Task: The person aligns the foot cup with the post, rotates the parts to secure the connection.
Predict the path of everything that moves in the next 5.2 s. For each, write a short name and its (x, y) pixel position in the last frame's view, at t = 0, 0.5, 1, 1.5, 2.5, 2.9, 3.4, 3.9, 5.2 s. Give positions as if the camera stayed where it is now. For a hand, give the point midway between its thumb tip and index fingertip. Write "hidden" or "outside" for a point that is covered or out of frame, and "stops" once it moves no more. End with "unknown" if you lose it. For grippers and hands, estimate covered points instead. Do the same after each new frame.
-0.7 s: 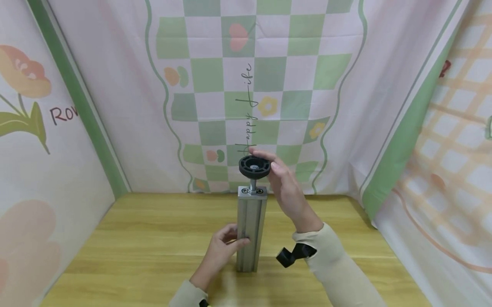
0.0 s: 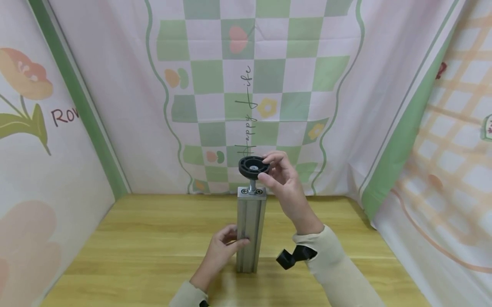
silver aluminum post: (250, 230) (250, 230) (250, 230) (250, 230) (250, 231) (254, 227) (258, 227) (247, 231) (236, 259)
black foot cup with threaded stem: (254, 168) (254, 168) (255, 169) (255, 168) (256, 170) (267, 168) (294, 171) (303, 188) (306, 255)
left hand: (257, 235) (257, 235) (257, 234) (262, 234) (263, 237) (265, 237) (260, 238) (246, 239) (235, 262)
right hand: (272, 170) (274, 165) (275, 168) (277, 169) (276, 172) (285, 172) (309, 177) (319, 192) (315, 255)

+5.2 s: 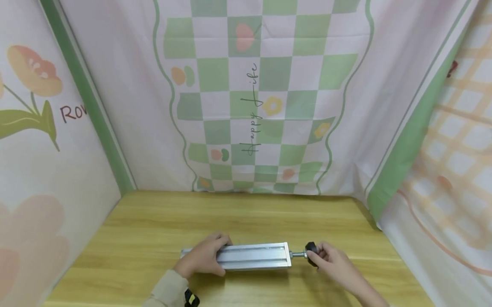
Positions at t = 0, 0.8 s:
black foot cup with threaded stem: (311, 254) (309, 267)
right hand: (320, 255) (319, 267)

